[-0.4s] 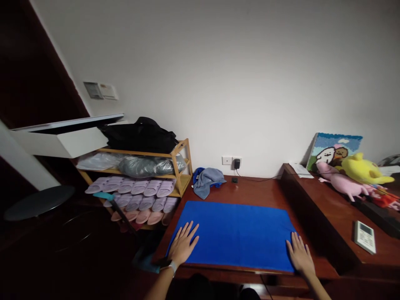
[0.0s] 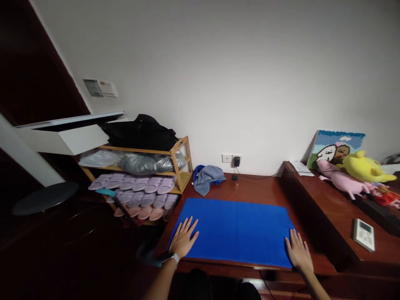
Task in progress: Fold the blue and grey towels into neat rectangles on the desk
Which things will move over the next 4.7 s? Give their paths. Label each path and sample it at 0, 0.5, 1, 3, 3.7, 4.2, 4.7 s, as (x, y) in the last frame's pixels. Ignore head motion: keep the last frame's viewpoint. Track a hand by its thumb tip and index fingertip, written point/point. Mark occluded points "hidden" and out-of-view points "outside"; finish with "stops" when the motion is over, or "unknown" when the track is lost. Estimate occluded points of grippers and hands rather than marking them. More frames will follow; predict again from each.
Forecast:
large blue towel: (236, 230) (236, 230) (236, 230) (236, 230) (226, 231) (206, 236) (210, 232)
left hand: (196, 232)/(197, 219) (188, 229)/(189, 219) (188, 229)/(189, 217) unknown
right hand: (286, 239)/(291, 230) (261, 235)/(267, 224) (228, 228)/(232, 217) (284, 210)/(280, 204) (263, 193)/(261, 192) unknown

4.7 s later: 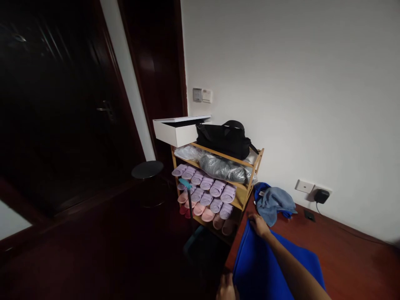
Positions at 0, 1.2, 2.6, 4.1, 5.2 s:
large blue towel: (269, 268) outside (314, 284) outside outside
left hand: (229, 290)/(232, 275) outside/(328, 280) (287, 227)/(289, 229) (298, 272)/(296, 261) (281, 258)/(281, 250)
right hand: (252, 222)/(248, 219) outside (352, 258)/(346, 258) outside/(359, 294) outside

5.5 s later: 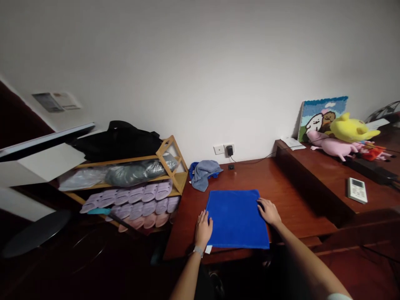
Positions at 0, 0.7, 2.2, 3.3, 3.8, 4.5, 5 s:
left hand: (210, 217)/(210, 210) (239, 198)/(238, 190) (241, 197)/(238, 189) (251, 197)/(248, 189) (218, 201)/(213, 194) (252, 203)/(249, 193) (218, 215)/(212, 205)
right hand: (259, 204)/(257, 200) (251, 193)/(251, 186) (249, 195)/(252, 188) (250, 198)/(250, 190) (249, 196)/(251, 189) (251, 203)/(251, 194) (251, 201)/(253, 193)

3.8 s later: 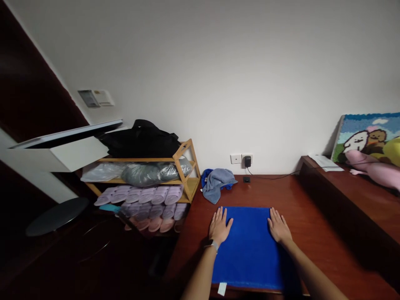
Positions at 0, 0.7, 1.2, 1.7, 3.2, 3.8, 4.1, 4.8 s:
left hand: (231, 219)/(226, 208) (273, 230)/(269, 216) (231, 237)/(224, 222) (232, 237)/(225, 223) (245, 249)/(238, 231) (243, 263)/(235, 243) (226, 268)/(219, 248) (258, 265)/(254, 243)
right hand: (269, 220)/(271, 210) (271, 229)/(271, 218) (271, 227)/(273, 216) (274, 242)/(276, 229) (277, 256)/(279, 240) (278, 257)/(280, 241) (280, 262)/(281, 245) (282, 273)/(282, 253)

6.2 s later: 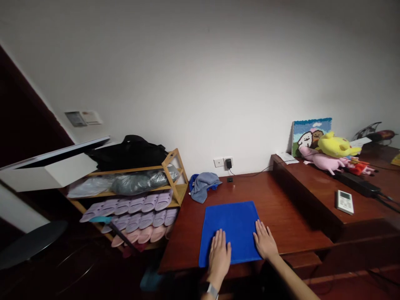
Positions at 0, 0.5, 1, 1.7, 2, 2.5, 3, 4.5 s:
left hand: (227, 243)/(225, 230) (231, 230)/(225, 220) (218, 233)/(211, 223) (226, 221)/(221, 212) (214, 223)/(208, 215) (220, 219)/(213, 211) (233, 211)/(229, 203) (208, 229)/(202, 222)
right hand: (254, 233)/(257, 222) (254, 234)/(256, 223) (250, 221)/(253, 212) (250, 222)/(253, 213) (250, 218)/(252, 210) (248, 211)/(250, 203) (248, 210)/(251, 203) (246, 217)/(248, 208)

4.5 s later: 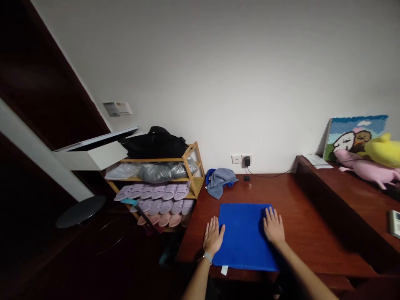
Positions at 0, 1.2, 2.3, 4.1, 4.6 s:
large blue towel: (246, 235) (279, 207) (277, 188) stops
grey towel: (219, 181) (219, 181) (219, 181) (246, 229) (235, 216)
small blue towel: (209, 175) (209, 175) (209, 175) (209, 175) (216, 205)
left hand: (223, 226)/(217, 217) (205, 222)/(204, 214) stops
right hand: (264, 220)/(266, 211) (274, 219)/(275, 208) (253, 191)/(252, 190) (268, 242)/(266, 236) (218, 222)/(213, 216)

